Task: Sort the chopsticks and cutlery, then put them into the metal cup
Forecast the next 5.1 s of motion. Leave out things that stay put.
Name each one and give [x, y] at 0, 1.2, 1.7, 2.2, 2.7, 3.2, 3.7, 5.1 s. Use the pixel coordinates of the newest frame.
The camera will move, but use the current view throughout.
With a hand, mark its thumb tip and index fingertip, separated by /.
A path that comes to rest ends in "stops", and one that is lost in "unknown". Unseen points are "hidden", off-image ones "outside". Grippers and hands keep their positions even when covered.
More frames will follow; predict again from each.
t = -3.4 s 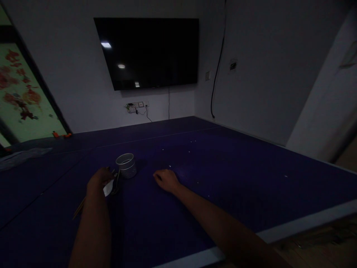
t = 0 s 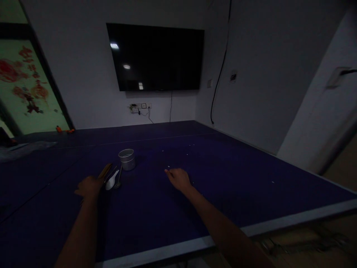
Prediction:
bundle of wooden chopsticks: [96, 182] [96, 182] [96, 181] [89, 178] [142, 164] [158, 178] [156, 180] [154, 182]
left hand: [107, 175]/[96, 182] [106, 178]/[98, 183] [107, 174]/[98, 181] [96, 177]/[86, 178] [143, 164]/[145, 168] [158, 173]/[162, 181] [157, 174]/[157, 184] [148, 177]/[148, 169]
right hand: [165, 171]/[170, 178] [164, 172]/[169, 178] [164, 172]/[169, 179] [164, 173]/[168, 179] [162, 176]/[156, 165] [163, 185]/[152, 172] [159, 181]/[150, 176] [154, 189]/[152, 183]

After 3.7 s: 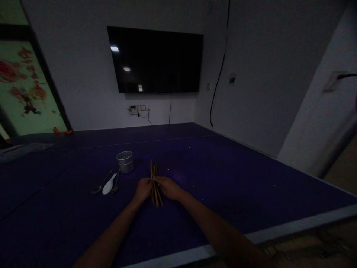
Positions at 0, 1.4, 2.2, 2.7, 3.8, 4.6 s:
left hand: [156, 177]/[156, 187] [147, 180]/[147, 173] [150, 183]/[153, 184] [151, 183]/[151, 186] [151, 182]/[151, 181] [150, 182]/[154, 177]
right hand: [158, 185]/[149, 180] [153, 193]/[150, 186] [155, 190]/[148, 185] [155, 191]/[150, 186] [155, 191]/[148, 187] [155, 189]/[151, 190]

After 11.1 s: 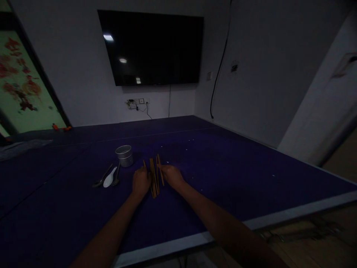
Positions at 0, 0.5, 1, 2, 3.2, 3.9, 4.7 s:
left hand: [149, 173]/[149, 172] [155, 174]/[154, 168] [152, 175]/[155, 171] [155, 174]/[154, 174] [155, 176]/[157, 173] [152, 175]/[150, 175] [152, 173]/[151, 176]
right hand: [162, 172]/[155, 169] [162, 177]/[155, 174] [161, 177]/[154, 175] [161, 177]/[154, 176] [161, 176]/[155, 175] [155, 181]/[152, 174] [154, 181]/[152, 173]

